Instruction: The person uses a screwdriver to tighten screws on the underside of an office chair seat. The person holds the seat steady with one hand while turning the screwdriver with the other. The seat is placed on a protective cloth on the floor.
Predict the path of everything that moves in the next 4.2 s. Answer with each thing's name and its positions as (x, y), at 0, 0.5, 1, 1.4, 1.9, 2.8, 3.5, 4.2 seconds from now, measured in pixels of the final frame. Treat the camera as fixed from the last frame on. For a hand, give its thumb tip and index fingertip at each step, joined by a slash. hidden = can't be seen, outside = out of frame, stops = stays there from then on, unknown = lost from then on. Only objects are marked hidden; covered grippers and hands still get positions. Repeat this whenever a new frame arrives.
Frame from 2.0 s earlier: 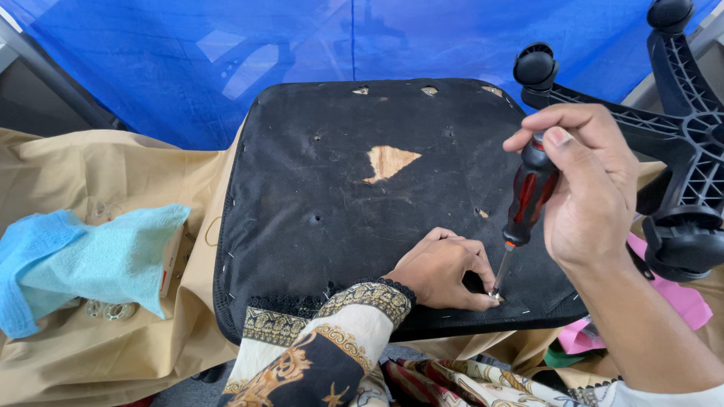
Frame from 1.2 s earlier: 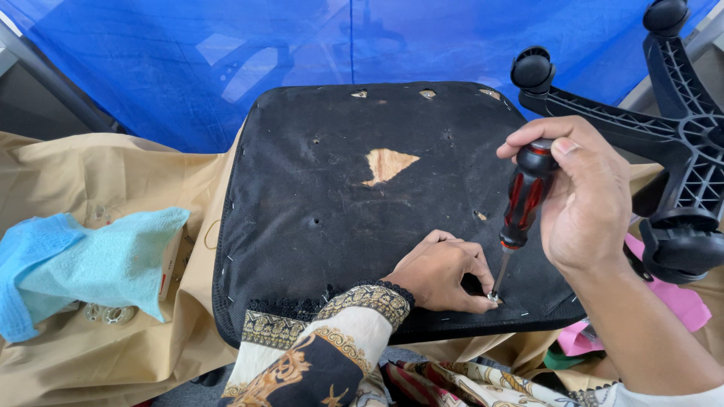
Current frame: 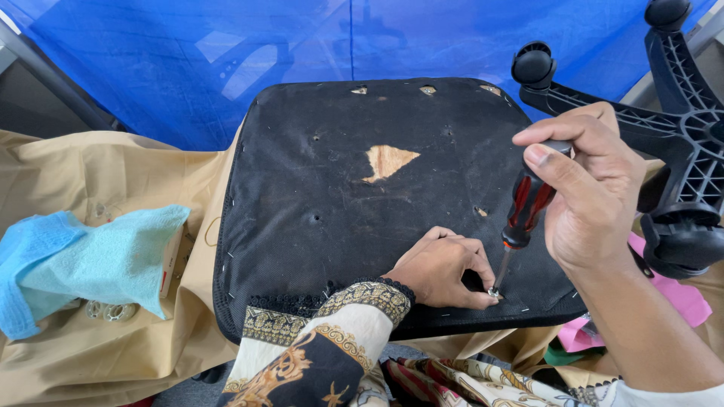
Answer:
right hand: (535, 155)/(528, 149) (567, 156)/(529, 136) (560, 142)/(533, 146) (563, 144)/(533, 127) (510, 155)/(513, 142) (559, 161)/(520, 133) (568, 148)/(535, 141) (562, 144)/(530, 140)

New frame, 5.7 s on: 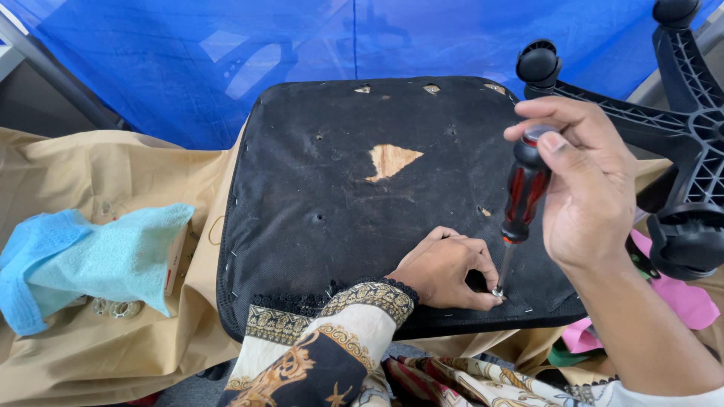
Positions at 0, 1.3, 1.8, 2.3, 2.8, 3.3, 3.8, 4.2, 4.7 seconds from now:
right hand: (555, 147)/(532, 118) (553, 139)/(527, 137) (567, 135)/(524, 130) (578, 144)/(537, 120) (541, 130)/(527, 128) (576, 122)/(542, 130) (586, 128)/(548, 127) (554, 127)/(535, 120) (538, 133)/(529, 126)

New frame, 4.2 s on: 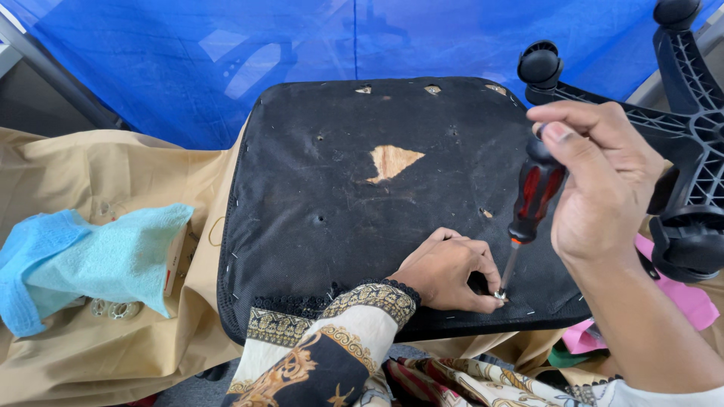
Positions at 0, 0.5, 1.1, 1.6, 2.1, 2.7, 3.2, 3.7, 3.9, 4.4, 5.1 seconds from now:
right hand: (558, 128)/(540, 120) (542, 133)/(533, 126) (548, 138)/(549, 134) (563, 130)/(559, 134) (576, 141)/(574, 132) (579, 145)/(552, 131) (601, 144)/(554, 126) (569, 132)/(566, 99) (593, 138)/(548, 128) (605, 144)/(562, 116) (582, 130)/(545, 122)

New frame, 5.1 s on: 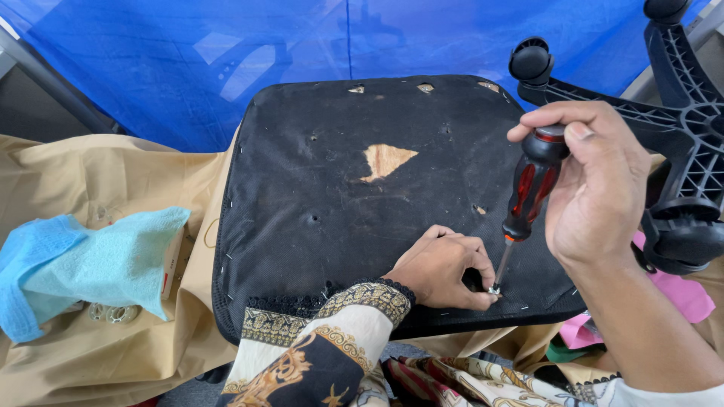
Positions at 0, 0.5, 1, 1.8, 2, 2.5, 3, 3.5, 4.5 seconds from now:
left hand: (493, 308)/(483, 295) (493, 308)/(482, 295) (493, 304)/(481, 291) (493, 306)/(481, 293) (497, 310)/(487, 291) (497, 310)/(487, 290) (499, 309)/(497, 252) stops
right hand: (575, 125)/(538, 118) (589, 135)/(567, 98) (545, 125)/(546, 111) (608, 128)/(565, 108) (579, 125)/(556, 123) (592, 125)/(551, 119) (564, 125)/(544, 130) (532, 138)/(527, 125) (596, 117)/(558, 109)

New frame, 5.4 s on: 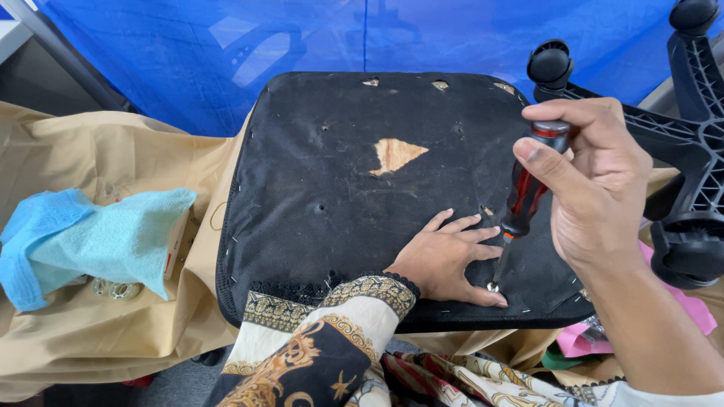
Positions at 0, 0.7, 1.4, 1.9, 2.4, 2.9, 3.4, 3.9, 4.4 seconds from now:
red and black screwdriver: (524, 199) (512, 196) (548, 196) (507, 208) (472, 213) (425, 229) stops
small metal screw: (493, 287) (480, 273) (480, 273) (480, 273) (475, 236) (431, 209) (403, 207) (365, 200) (330, 191)
left hand: (500, 312)/(496, 255) (502, 305)/(494, 254) (509, 291)/(466, 176) (502, 300)/(493, 274) (475, 248)/(467, 237) (427, 211)/(433, 202) (391, 212)/(401, 187) (359, 208)/(365, 182) (326, 191)/(324, 176)
right hand: (520, 151)/(536, 118) (543, 147)/(544, 115) (591, 170)/(620, 167) (547, 199)/(561, 205) (479, 226)/(480, 208) (440, 241)/(438, 219) (415, 210)/(415, 211) (379, 199)/(377, 201) (349, 193)/(344, 189)

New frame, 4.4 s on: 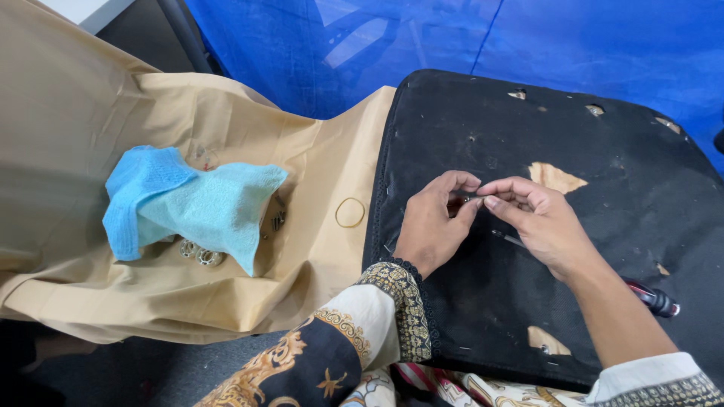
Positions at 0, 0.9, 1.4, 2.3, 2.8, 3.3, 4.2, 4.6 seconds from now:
red and black screwdriver: (633, 289) (633, 289) (633, 289) (633, 289) (633, 289) (633, 289) (633, 289) (561, 228)
small metal screw: (473, 198) (457, 188) (458, 192) (437, 164) (446, 146) hidden hidden hidden
left hand: (477, 200)/(473, 181) (453, 193)/(457, 175) (457, 197)/(458, 184) (440, 170)/(439, 166) (441, 157)/(435, 138) (443, 168)/(437, 146) (545, 241)/(531, 174) (551, 242)/(549, 211)
right hand: (491, 203)/(481, 196) (463, 192)/(462, 184) (469, 192)/(463, 186) (449, 158)/(449, 148) (456, 143)/(461, 135) (463, 150)/(471, 137) (547, 128)/(545, 124) (552, 165)/(551, 163)

